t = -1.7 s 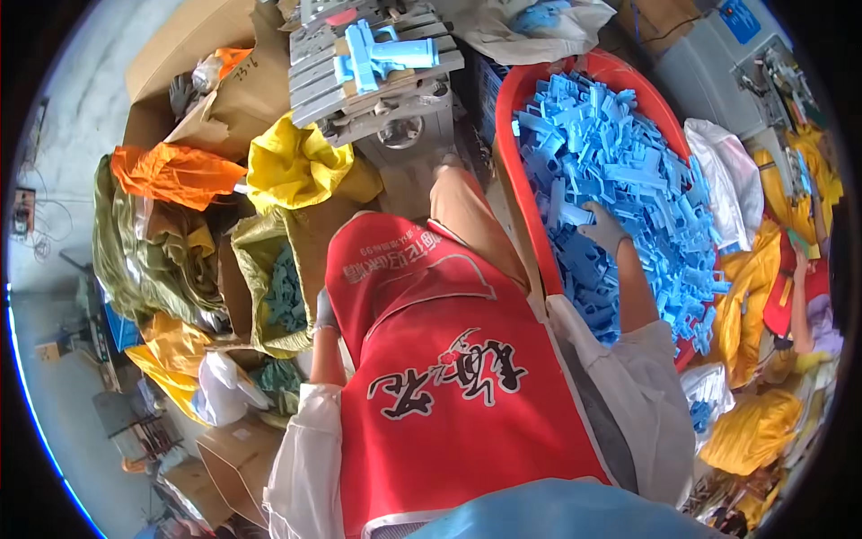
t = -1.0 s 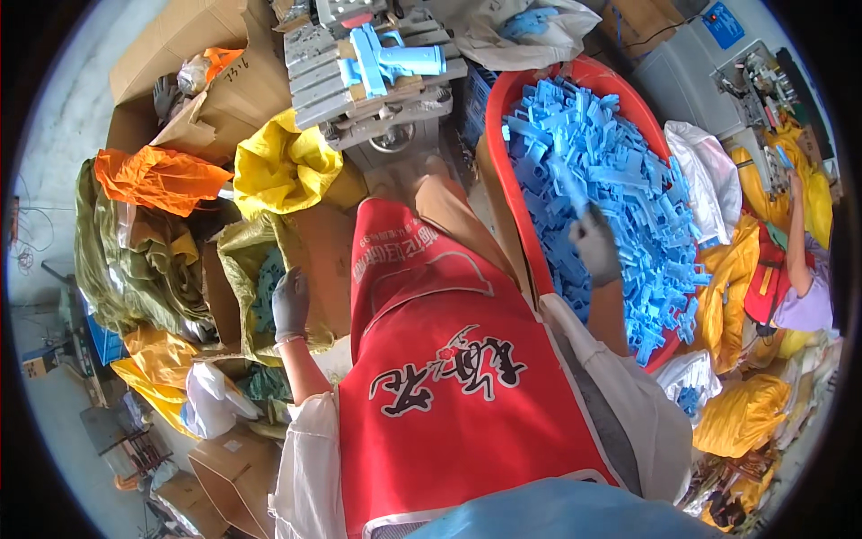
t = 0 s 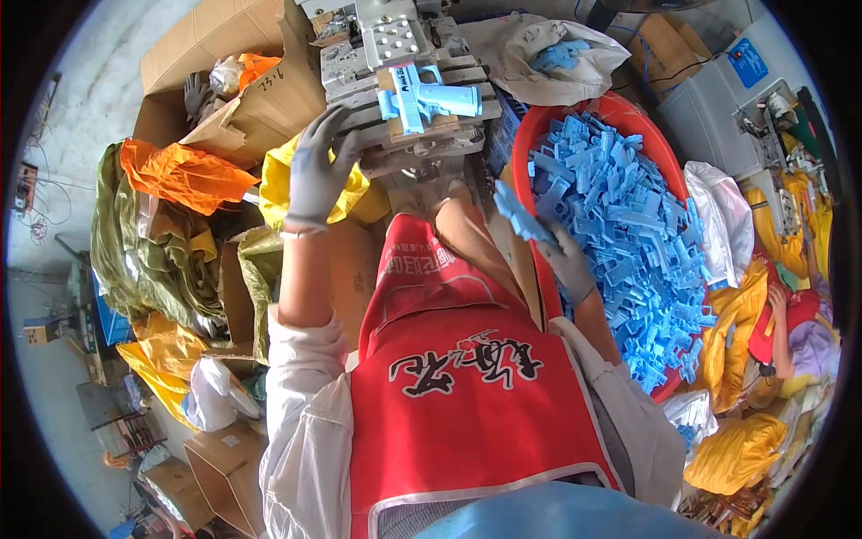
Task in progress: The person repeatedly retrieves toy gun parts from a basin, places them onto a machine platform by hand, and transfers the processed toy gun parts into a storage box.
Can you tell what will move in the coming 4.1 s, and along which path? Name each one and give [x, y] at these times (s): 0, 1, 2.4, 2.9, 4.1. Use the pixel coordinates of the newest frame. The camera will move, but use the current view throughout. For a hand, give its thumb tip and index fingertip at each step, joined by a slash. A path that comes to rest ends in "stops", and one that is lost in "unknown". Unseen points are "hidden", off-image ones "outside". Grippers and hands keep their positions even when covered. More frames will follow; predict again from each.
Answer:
light blue toy gun: [426, 100] [294, 145] hidden hidden hidden
light blue toy gun: [520, 216] [434, 84] [424, 99] [424, 99] [267, 281]
light blue toy gun: hidden hidden [552, 219] [582, 189] [425, 101]
left hand: [353, 133]/[341, 108] [278, 185]/[265, 169] [289, 273]/[286, 266] [338, 142]/[333, 117] [265, 307]/[259, 305]
right hand: [538, 245]/[537, 220] [472, 105]/[464, 73] [562, 208]/[568, 195] [593, 218]/[593, 205] [478, 117]/[468, 82]

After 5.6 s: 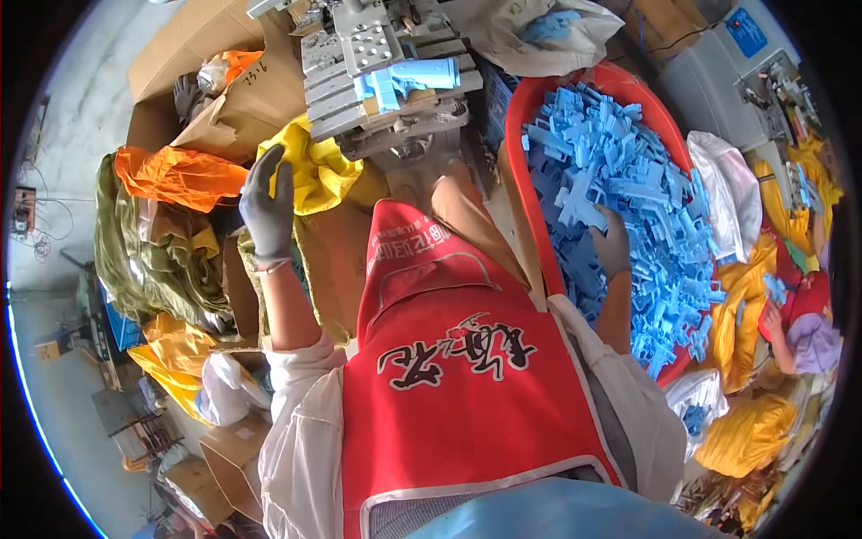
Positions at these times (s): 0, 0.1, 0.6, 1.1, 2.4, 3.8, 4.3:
light blue toy gun: [401, 81] [401, 81] [380, 67] [254, 283] hidden hidden hidden
light blue toy gun: [579, 205] [583, 190] [545, 92] [408, 70] [372, 70] [268, 253] hidden
light blue toy gun: hidden hidden hidden hidden [575, 208] [399, 69] [401, 77]
left hand: [284, 165]/[280, 150] [306, 140]/[299, 121] [351, 100]/[341, 71] [254, 305]/[248, 300] [297, 240]/[298, 233] [243, 280]/[238, 274] [272, 265]/[275, 258]
right hand: [593, 229]/[599, 207] [596, 222]/[603, 200] [562, 139]/[562, 109] [451, 79]/[426, 54] [586, 223]/[591, 206] [440, 77]/[429, 58] [578, 138]/[578, 131]

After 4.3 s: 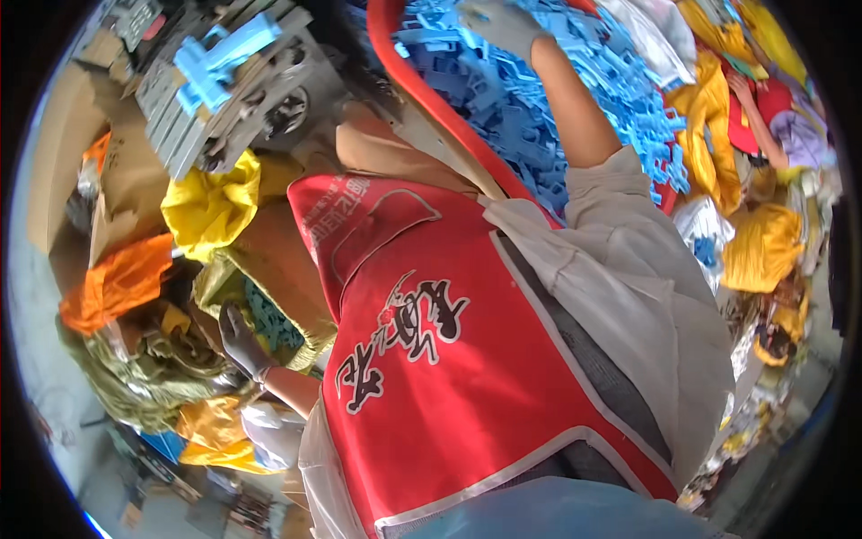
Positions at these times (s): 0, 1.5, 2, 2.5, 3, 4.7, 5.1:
light blue toy gun: [220, 62] [220, 62] [217, 59] [189, 301] hidden hidden hidden
light blue toy gun: hidden [520, 99] [447, 12] [227, 58] [226, 60] [226, 60] [192, 90]
light blue toy gun: hidden hidden hidden hidden hidden [489, 68] [374, 9]
left hand: [227, 307]/[227, 298] [188, 216]/[179, 204] [205, 105]/[190, 81] [208, 325]/[199, 323] [241, 318]/[238, 315] [181, 126]/[166, 108] [180, 146]/[158, 132]
right hand: [460, 20]/[458, 14] [545, 103]/[528, 88] [497, 41]/[485, 23] [272, 35]/[252, 26] [477, 21]/[475, 15] [530, 84]/[521, 66] [441, 12]/outside

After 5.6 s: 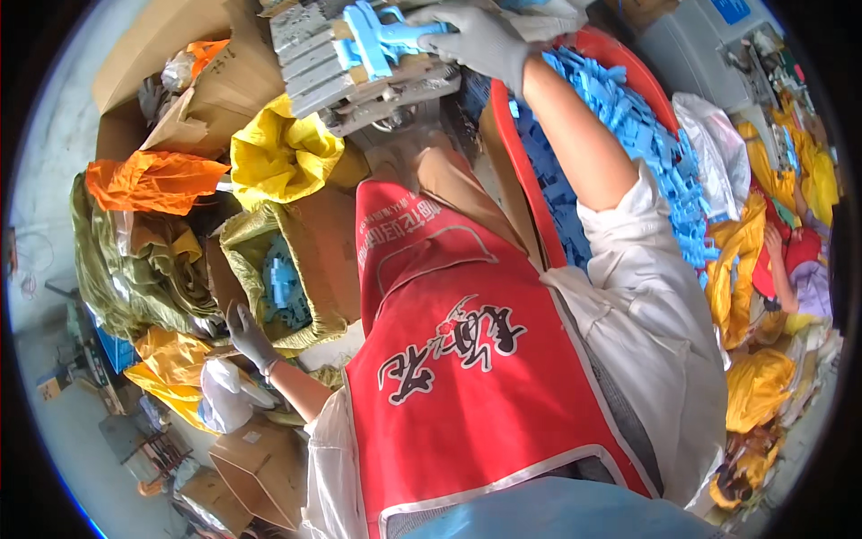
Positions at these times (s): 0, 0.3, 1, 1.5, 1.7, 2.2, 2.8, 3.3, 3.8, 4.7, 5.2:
light blue toy gun: [382, 39] [378, 40] [378, 40] [378, 40] [378, 40] [380, 39] [236, 221] hidden hidden hidden hidden
light blue toy gun: hidden hidden hidden hidden [583, 195] [549, 104] [381, 39] [372, 39] stops
light blue toy gun: hidden hidden hidden hidden hidden hidden hidden hidden hidden [575, 132] [583, 162]
left hand: [239, 301]/[233, 296] [255, 268]/[253, 261] [292, 226]/[289, 216] [290, 220]/[288, 211] [275, 193]/[271, 180] [334, 65]/[332, 39] [235, 254]/[225, 248] [253, 286]/[248, 282] [282, 231]/[280, 224] [284, 242]/[285, 235] [279, 212]/[277, 202]
right hand: [423, 37]/[417, 21] [536, 83]/[532, 69] [567, 195]/[582, 188] [581, 217]/[588, 200] [592, 205]/[594, 192] [574, 138]/[570, 118] [426, 46]/[406, 21] [501, 133]/[496, 119] [573, 178]/[565, 185] [596, 142]/[590, 150] [568, 184]/[575, 175]

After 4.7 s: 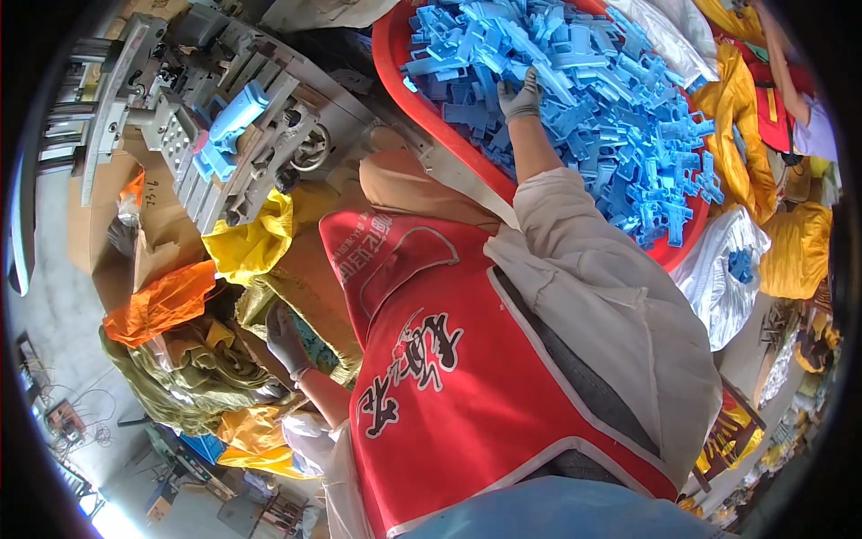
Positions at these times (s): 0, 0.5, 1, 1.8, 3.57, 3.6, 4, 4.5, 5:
light blue toy gun: [228, 132] [228, 132] [228, 128] [237, 329] hidden hidden hidden hidden hidden
light blue toy gun: [506, 66] [527, 93] [507, 34] [239, 117] [234, 123] [234, 123] [234, 123] [236, 119] [238, 327]
light blue toy gun: hidden hidden hidden hidden [491, 125] [497, 128] [478, 119] [483, 84] [217, 128]
left hand: [279, 310]/[278, 303] [256, 295]/[251, 286] [217, 167]/[203, 149] [254, 347]/[250, 344] [264, 309]/[262, 303] [259, 303]/[256, 296] [222, 256]/[214, 245] [213, 167]/[199, 151] [244, 354]/[234, 351]
right hand: [531, 66]/[533, 76] [522, 123]/[526, 111] [531, 74]/[541, 38] [254, 106]/[238, 89] [500, 133]/[499, 121] [504, 137]/[503, 122] [495, 142]/[493, 128] [502, 116]/[498, 98] [270, 97]/[234, 91]

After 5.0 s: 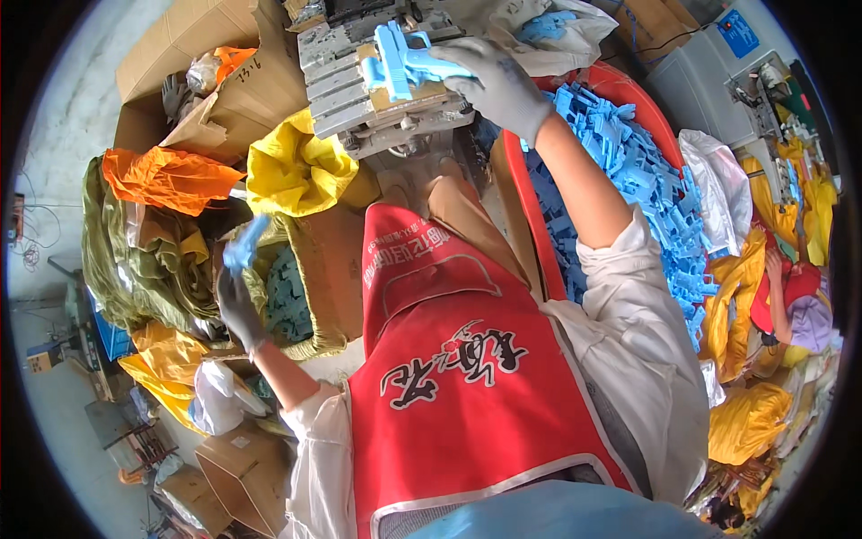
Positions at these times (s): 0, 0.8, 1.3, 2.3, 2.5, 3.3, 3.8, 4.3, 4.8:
light blue toy gun: hidden hidden [581, 215] [531, 128] [544, 95] [401, 70] stops
light blue toy gun: hidden hidden hidden hidden hidden hidden hidden [563, 189] [475, 189]
left hand: [236, 273]/[226, 265] [305, 229]/[305, 223] [304, 237]/[303, 228] [377, 103]/[364, 78] [369, 85]/[361, 60] [269, 288]/[267, 281] [319, 231]/[320, 224] [378, 215]/[379, 202] [443, 184]/[452, 175]
right hand: [456, 77]/[439, 48] [564, 258]/[564, 243] [595, 215]/[599, 213] [544, 175]/[555, 140] [555, 138]/[561, 106] [509, 92]/[505, 64] [550, 245]/[550, 234] [570, 209]/[567, 200] [490, 228]/[499, 180]

